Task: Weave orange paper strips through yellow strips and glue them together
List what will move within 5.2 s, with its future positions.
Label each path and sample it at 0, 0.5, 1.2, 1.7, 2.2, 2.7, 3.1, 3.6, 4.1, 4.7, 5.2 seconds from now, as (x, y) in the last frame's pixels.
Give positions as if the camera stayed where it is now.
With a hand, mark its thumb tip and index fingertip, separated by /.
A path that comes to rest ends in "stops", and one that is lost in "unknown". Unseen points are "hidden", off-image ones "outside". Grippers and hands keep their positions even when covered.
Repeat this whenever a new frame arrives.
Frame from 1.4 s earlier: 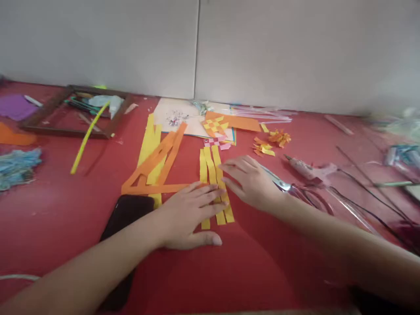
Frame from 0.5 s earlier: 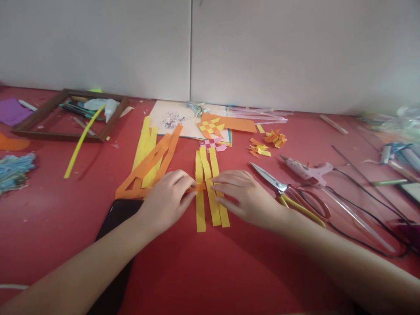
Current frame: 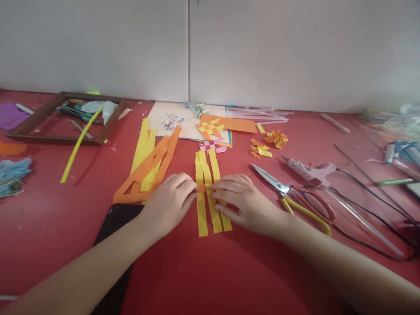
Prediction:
orange paper strip: (146, 196) (145, 196) (146, 196) (147, 195) (190, 189) (183, 189) (186, 188) (189, 189) (203, 192) (196, 189) (200, 189)
yellow paper strip: (210, 191) (210, 188) (213, 197) (213, 206) (213, 211) stops
left hand: (196, 191)/(196, 194) (204, 204)/(206, 190) (209, 212)/(206, 195) (200, 200)/(198, 192) (187, 192)/(187, 188) (187, 190)/(183, 184) (184, 189)/(179, 188) (187, 190)/(184, 184) (199, 195)/(197, 197) (190, 183)/(190, 179) (209, 216)/(199, 206)
right hand: (217, 205)/(211, 199) (212, 171)/(207, 166) (223, 182)/(219, 171) (226, 199)/(216, 194) (217, 203)/(212, 203) (217, 203)/(211, 202) (224, 195)/(217, 192) (219, 201)/(212, 199) (219, 206)/(220, 192) (219, 184)/(227, 190) (219, 190)/(210, 186)

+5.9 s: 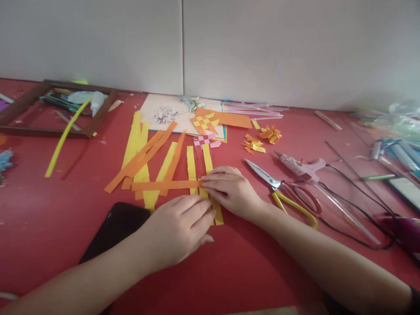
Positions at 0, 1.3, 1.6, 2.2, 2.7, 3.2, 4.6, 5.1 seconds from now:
orange paper strip: (175, 185) (183, 184) (176, 184) (177, 181) (176, 181) (177, 180) (177, 181) (185, 184)
yellow paper strip: (192, 179) (194, 190) stops
yellow paper strip: (204, 193) (206, 207) stops
bunch of loose orange paper strips: (145, 154) (145, 154) (159, 140) (155, 139) (150, 140) (143, 134) (136, 134) (131, 137)
bunch of loose yellow paper strips: (137, 140) (137, 140) (137, 140) (136, 135) (136, 135) (133, 130) (134, 125) (135, 151)
left hand: (214, 233)/(215, 212) (181, 171)/(182, 170) (177, 162)/(168, 158) (166, 161)/(166, 164) (153, 166)/(163, 155) (154, 167)/(163, 150) (165, 159)/(168, 158) (178, 181)/(176, 181)

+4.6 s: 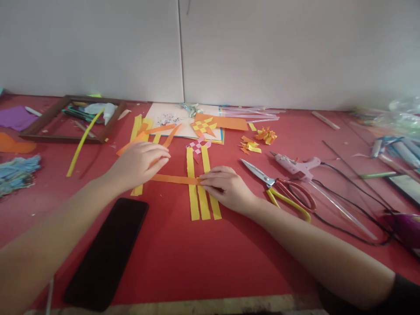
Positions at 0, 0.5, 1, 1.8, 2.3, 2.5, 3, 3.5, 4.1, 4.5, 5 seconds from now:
yellow paper strip: (192, 187) (192, 187) (192, 187) (192, 187) (191, 173) stops
yellow paper strip: (203, 203) (203, 203) (203, 203) (203, 203) (204, 190) (204, 191) (203, 191) (204, 193) stops
yellow paper strip: (207, 168) (207, 168) (206, 167) (211, 184) (211, 184) (211, 184) (211, 184) (206, 168) stops
bunch of loose yellow paper strips: (140, 130) (141, 152) stops
left hand: (167, 159)/(169, 160) (179, 180)/(177, 180) (179, 180)/(182, 181) (181, 173)/(185, 174) (206, 215)/(205, 201) (206, 211)/(206, 197) (204, 209)/(205, 196) (203, 207)/(205, 196) (200, 207)/(205, 194) (199, 207)/(205, 194) (193, 203)/(205, 194)
right hand: (205, 185)/(199, 186) (205, 185)/(199, 186) (207, 184)/(200, 184) (216, 174)/(211, 174) (215, 175)/(212, 176) (215, 175)/(211, 176) (218, 176)/(214, 177) (209, 187)/(200, 185) stops

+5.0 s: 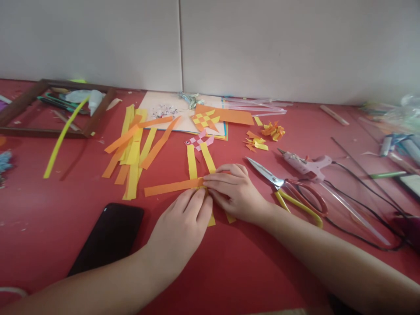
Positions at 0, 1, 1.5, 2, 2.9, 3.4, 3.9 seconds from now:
yellow paper strip: (209, 198) (210, 208) (209, 209) (211, 210) (208, 210) (208, 210) (209, 215)
yellow paper strip: (212, 168) (218, 186) (215, 187) (212, 188) stops
left hand: (195, 210)/(208, 197) (206, 208)/(205, 191) (205, 208)/(206, 190) (206, 208)/(209, 188) (194, 208)/(205, 189) (195, 208)/(206, 188) (199, 208)/(209, 190)
right hand: (211, 189)/(204, 186) (230, 189)/(222, 185) (224, 201)/(217, 198) (223, 202)/(215, 198) (217, 216)/(213, 215) stops

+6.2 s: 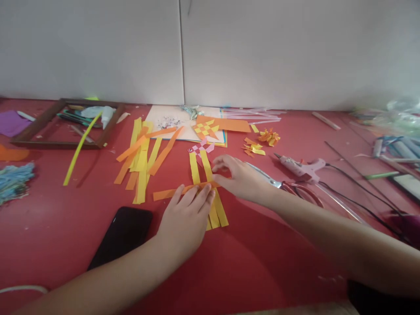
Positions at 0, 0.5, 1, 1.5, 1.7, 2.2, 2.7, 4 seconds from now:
yellow paper strip: (209, 176) (220, 191) (221, 198) (221, 199) (221, 199) (219, 207) (217, 209) (217, 203)
right hand: (216, 176)/(214, 168) (222, 187)/(213, 180) (220, 198)/(212, 195) (222, 201)/(213, 196) (222, 200)/(211, 194) (213, 231)/(211, 197) (219, 202)/(211, 195) (222, 200)/(212, 187)

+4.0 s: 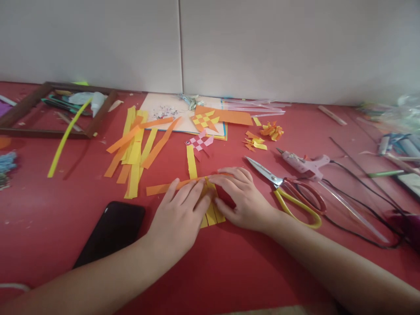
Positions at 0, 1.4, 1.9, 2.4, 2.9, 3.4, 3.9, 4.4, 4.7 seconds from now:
yellow paper strip: (215, 199) (215, 199) (215, 196) (213, 196) (213, 195) (212, 185) stops
left hand: (199, 206)/(209, 194) (200, 205)/(208, 193) (200, 206)/(207, 196) (198, 206)/(205, 201) (198, 206)/(206, 203) (200, 210)/(216, 201) stops
right hand: (219, 196)/(209, 182) (223, 211)/(216, 189) (219, 197)/(215, 194) (217, 199)/(214, 192) (216, 199)/(213, 191) (213, 181)/(213, 180) (224, 151)/(224, 156) (217, 178)/(225, 180) (205, 170)/(207, 168)

